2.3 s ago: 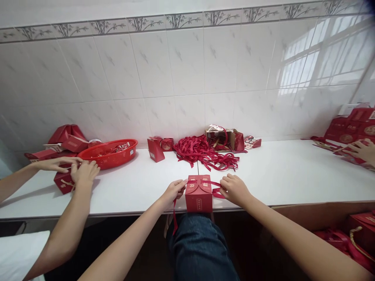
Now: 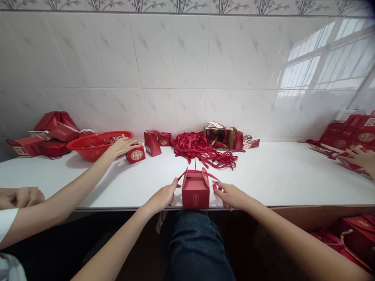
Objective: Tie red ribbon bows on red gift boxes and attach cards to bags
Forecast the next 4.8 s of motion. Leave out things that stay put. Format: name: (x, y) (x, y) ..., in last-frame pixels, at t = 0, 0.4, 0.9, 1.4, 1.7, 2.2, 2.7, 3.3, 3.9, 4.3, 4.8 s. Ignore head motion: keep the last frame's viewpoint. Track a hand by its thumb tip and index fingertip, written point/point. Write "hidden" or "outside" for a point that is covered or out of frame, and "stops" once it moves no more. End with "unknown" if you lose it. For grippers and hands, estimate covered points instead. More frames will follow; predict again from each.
red satin gift box ribbon: (206, 173) (210, 168) (208, 157) (208, 152) (208, 152) (194, 146) (189, 151) (196, 177) (194, 176) (195, 180) (197, 178)
left hand: (179, 180)/(182, 189) (168, 158)/(173, 157) (184, 137)/(187, 136) (183, 123)/(189, 124) (188, 125)/(193, 125) (196, 144)/(190, 140) (186, 141)/(189, 140) (150, 180)/(156, 179) (187, 177)/(186, 176) (190, 179)/(185, 175) (192, 177)/(185, 174)
right hand: (214, 189)/(213, 190) (225, 158)/(223, 153) (210, 133)/(208, 133) (210, 123)/(206, 132) (207, 127)/(207, 128) (197, 136)/(194, 140) (201, 150)/(190, 151) (246, 185)/(246, 190) (199, 185)/(199, 174) (199, 184)/(201, 172) (195, 185)/(200, 174)

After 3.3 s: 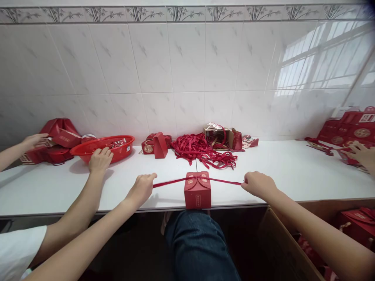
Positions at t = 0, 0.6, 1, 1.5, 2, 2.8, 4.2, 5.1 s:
left hand: (153, 181)/(159, 180) (190, 177)/(188, 176) (192, 179)/(187, 175) (193, 177)/(187, 175) (183, 177)/(180, 178) (193, 179)/(201, 179) (186, 182)/(188, 182) (187, 174)/(181, 177)
right hand: (246, 183)/(247, 187) (201, 184)/(201, 174) (201, 183)/(203, 172) (197, 184)/(201, 174) (219, 184)/(223, 191) (198, 181)/(200, 184) (213, 177)/(215, 179) (215, 179)/(218, 179)

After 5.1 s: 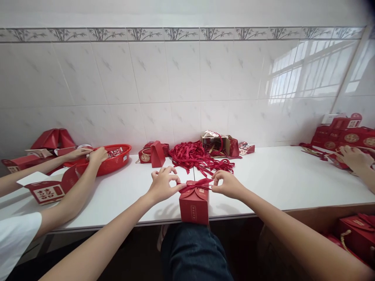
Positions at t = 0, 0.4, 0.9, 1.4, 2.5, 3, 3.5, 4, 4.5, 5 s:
small red cube gift box: (195, 204) (197, 203) (285, 142) stops
red satin gift box ribbon: (196, 185) (199, 184) (286, 137) stops
bunch of loose red ribbons: (215, 165) (215, 165) (215, 165) (215, 165) (215, 165) (213, 163) (191, 168) (189, 172) (184, 168) (180, 169)
left hand: (184, 183)/(178, 187) (180, 181)/(182, 182) (169, 187)/(168, 181) (171, 189)/(167, 183) (166, 177)/(163, 178) (169, 171)/(167, 172) (187, 175)/(192, 172) (184, 178)/(184, 176) (158, 164)/(159, 164) (184, 179)/(184, 173)
right hand: (213, 188)/(216, 188) (215, 184)/(220, 185) (178, 220)/(176, 215) (249, 185)/(247, 183) (220, 180)/(218, 182) (209, 172)/(206, 166) (184, 188)/(181, 186) (194, 180)/(190, 181) (211, 175)/(208, 175) (191, 181)/(196, 189)

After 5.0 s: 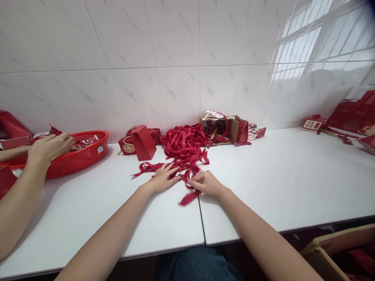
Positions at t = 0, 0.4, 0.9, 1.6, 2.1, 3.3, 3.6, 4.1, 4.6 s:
bunch of loose red ribbons: (173, 168) (167, 166) (161, 163) (185, 162) (187, 160) (194, 157) (188, 158) (173, 160) (173, 160)
single red satin ribbon: (190, 187) (201, 190) (205, 177) (217, 152) (212, 152) (218, 153) stops
gold handle strap: hidden hidden hidden (213, 133) (213, 133) (216, 135) (205, 140) (170, 154) (178, 160)
plain red handle strap: (169, 180) (168, 180) (177, 189) stops
left hand: (180, 178)/(180, 168) (169, 170)/(170, 167) (153, 159)/(146, 153) (186, 179)/(185, 168) (185, 180)/(186, 170) (185, 174)/(188, 174) (180, 170)/(179, 163) (169, 167)/(168, 160) (170, 159)/(164, 150)
right hand: (191, 183)/(197, 192) (204, 164)/(204, 175) (217, 169)/(212, 162) (211, 149)/(211, 145) (205, 148)/(207, 147) (209, 144)/(212, 139) (209, 142)/(208, 137) (195, 150)/(189, 147) (192, 166)/(188, 165)

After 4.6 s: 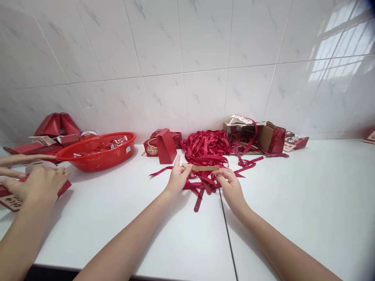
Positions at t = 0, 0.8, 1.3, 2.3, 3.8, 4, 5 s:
bunch of loose red ribbons: (200, 180) (200, 180) (200, 180) (200, 180) (191, 168) (200, 167) (205, 169)
gold handle strap: (202, 168) (204, 182) (212, 201) (212, 212) (214, 164) (217, 177) (226, 176)
left hand: (192, 165)/(186, 154) (207, 187)/(202, 157) (202, 180)/(211, 172) (209, 184)/(207, 186) (107, 163)/(107, 160) (176, 170)/(169, 163) (175, 155)/(165, 142)
right hand: (218, 176)/(212, 174) (207, 184)/(203, 181) (209, 182)/(209, 182) (209, 189)/(207, 187) (225, 154)/(228, 152) (220, 160)/(222, 157) (236, 159)/(238, 158)

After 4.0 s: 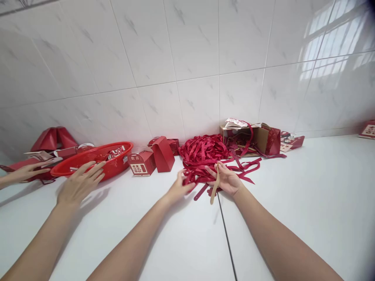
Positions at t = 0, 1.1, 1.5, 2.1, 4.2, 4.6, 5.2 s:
gold handle strap: (216, 184) (226, 182) (236, 151) hidden hidden hidden (242, 168)
red tapered paper gift bag: (163, 155) (164, 151) (163, 151) (162, 153) (188, 159) (186, 146) (196, 144)
illustrated wedding card: hidden (234, 124) (234, 124) hidden hidden hidden (212, 145)
left hand: (174, 180)/(167, 173) (174, 163)/(163, 150) (171, 164)/(155, 154) (168, 165)/(154, 157) (177, 115)/(170, 124) (185, 125)/(181, 126) (223, 149)/(202, 136)
right hand: (218, 166)/(220, 163) (235, 165)/(236, 163) (238, 140)/(238, 132) unknown

